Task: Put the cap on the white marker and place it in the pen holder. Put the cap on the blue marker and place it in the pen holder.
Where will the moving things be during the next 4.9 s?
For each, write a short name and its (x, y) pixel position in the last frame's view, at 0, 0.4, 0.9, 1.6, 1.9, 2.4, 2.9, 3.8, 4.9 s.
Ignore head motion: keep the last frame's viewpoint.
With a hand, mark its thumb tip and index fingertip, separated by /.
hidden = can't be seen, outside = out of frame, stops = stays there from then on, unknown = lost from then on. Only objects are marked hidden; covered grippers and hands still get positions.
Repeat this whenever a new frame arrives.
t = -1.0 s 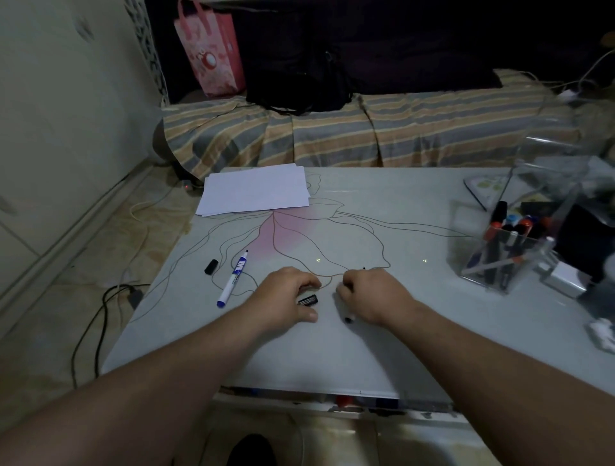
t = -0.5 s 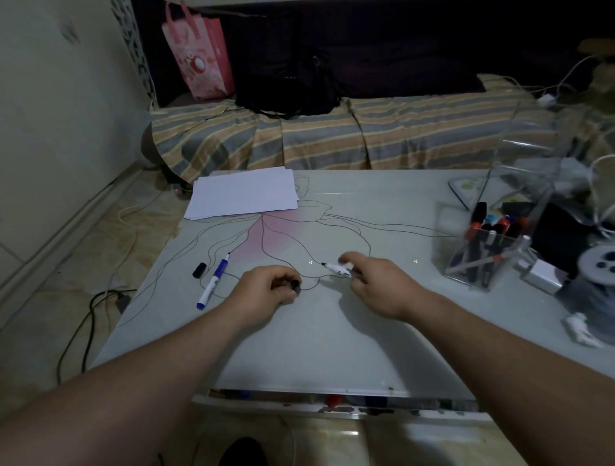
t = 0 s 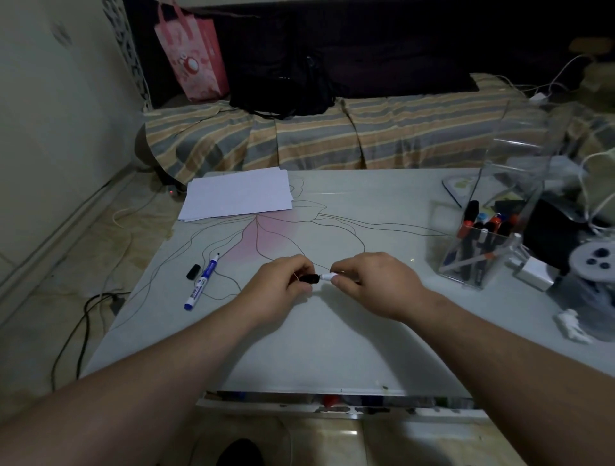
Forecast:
white marker: (336, 279) (344, 268) (398, 278) (548, 182) (514, 232) hidden hidden hidden hidden
black marker cap: (309, 279) (337, 265) (420, 227) (581, 152) (525, 209) hidden hidden hidden hidden
blue marker: (202, 282) (202, 282) (202, 282) (202, 282) (202, 282) (202, 282) (211, 272) (351, 282) (360, 265)
black marker cap: (193, 272) (193, 272) (193, 272) (193, 272) (193, 272) (193, 272) (230, 274) (304, 277) (328, 260)
left hand: (308, 285)/(312, 279) (332, 256)/(334, 270) (388, 253)/(375, 273) (448, 267)/(462, 252) (453, 285)/(471, 271) (385, 262)/(401, 257) (210, 271)/(209, 269) (300, 281)/(306, 271) (328, 260)/(336, 257)
right hand: (333, 275)/(339, 276) (340, 267)/(349, 269) (383, 265)/(387, 264) (562, 162)/(576, 143) (521, 216)/(521, 198) (479, 225)/(465, 194) (312, 281)/(293, 270) (344, 279)/(348, 274) (352, 264)/(355, 259)

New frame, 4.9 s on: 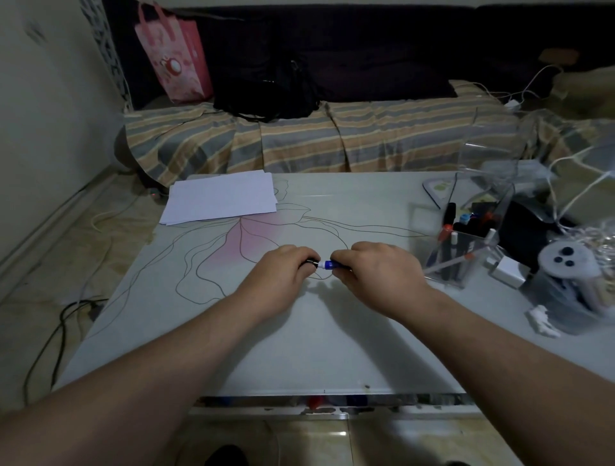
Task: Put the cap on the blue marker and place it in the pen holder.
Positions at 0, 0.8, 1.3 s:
blue marker: (340, 266) (341, 255) (479, 181)
black marker cap: (310, 262) (328, 253) (493, 144)
left hand: (310, 262)/(319, 258) (323, 250)/(321, 260) (404, 239)/(398, 221)
right hand: (333, 265)/(336, 260) (336, 257)/(346, 261) (466, 174)/(482, 145)

